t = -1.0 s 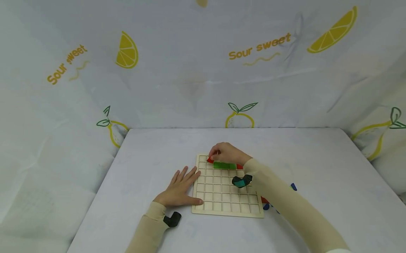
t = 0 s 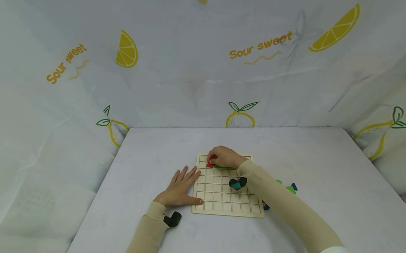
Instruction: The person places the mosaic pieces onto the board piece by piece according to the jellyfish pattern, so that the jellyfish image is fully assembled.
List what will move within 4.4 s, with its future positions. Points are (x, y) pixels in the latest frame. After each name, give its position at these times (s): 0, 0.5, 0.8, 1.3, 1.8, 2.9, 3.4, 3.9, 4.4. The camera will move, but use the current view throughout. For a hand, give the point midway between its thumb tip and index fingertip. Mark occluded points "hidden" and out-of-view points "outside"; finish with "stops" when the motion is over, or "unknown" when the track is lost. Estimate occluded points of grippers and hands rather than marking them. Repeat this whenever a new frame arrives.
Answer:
orange square mosaic piece: (260, 174) (260, 174) (260, 174) (260, 174) (260, 174) (261, 174) (261, 173) (258, 162) (245, 159)
right hand: (213, 163) (213, 164) (213, 160) (230, 154) (257, 159) (265, 176) (266, 175) (264, 163) (251, 158)

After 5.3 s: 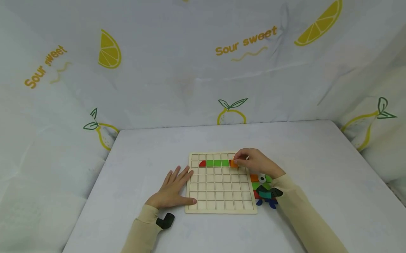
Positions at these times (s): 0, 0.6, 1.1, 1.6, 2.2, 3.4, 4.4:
orange square mosaic piece: (254, 178) (254, 178) (254, 178) (254, 178) (254, 178) (253, 167) (234, 155)
right hand: (239, 162) (239, 168) (238, 170) (240, 167) (260, 168) (257, 170) (237, 157)

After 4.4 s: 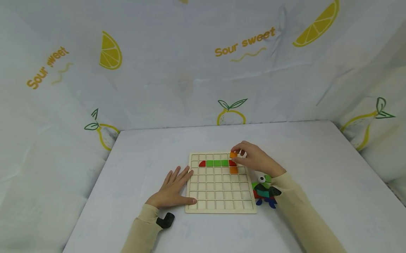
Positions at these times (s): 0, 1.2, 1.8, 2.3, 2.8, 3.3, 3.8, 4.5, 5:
orange square mosaic piece: (233, 155) (201, 164) (201, 169) stops
right hand: (237, 157) (205, 166) (204, 171) (204, 172) (204, 172) (205, 170) (205, 164) (231, 157) (254, 162)

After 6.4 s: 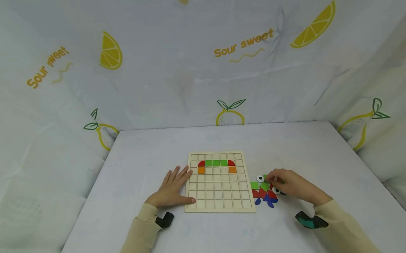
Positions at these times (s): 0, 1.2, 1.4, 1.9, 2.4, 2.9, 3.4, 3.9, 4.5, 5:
red quarter-circle mosaic piece: (272, 187) (275, 187) (274, 187) (276, 185) (270, 169) (250, 164) (238, 170) (235, 173) (233, 177) (231, 177)
right hand: (273, 185) (279, 190) (279, 190) (280, 190) (271, 173) (255, 166) (244, 169) (242, 173) (240, 177) (235, 180)

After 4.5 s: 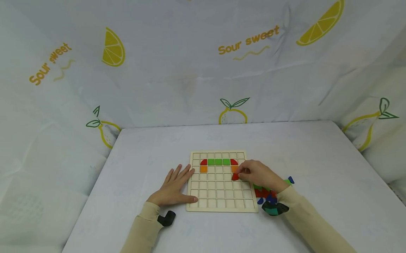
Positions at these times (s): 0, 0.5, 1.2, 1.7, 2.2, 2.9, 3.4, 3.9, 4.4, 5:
right hand: (243, 176) (238, 179) (240, 179) (240, 176) (243, 173) (262, 178) (273, 189) (277, 198) stops

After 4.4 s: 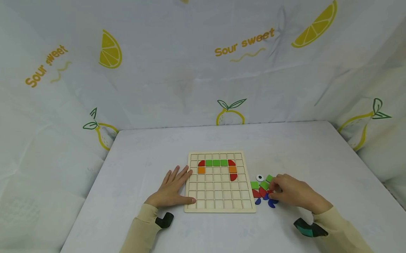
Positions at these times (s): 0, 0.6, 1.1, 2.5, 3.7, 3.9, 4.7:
red quarter-circle mosaic piece: (271, 192) (271, 192) (266, 188) (229, 166) (206, 160) (204, 159) (203, 164)
right hand: (275, 196) (275, 197) (269, 192) (236, 169) (210, 161) (207, 161) (205, 165)

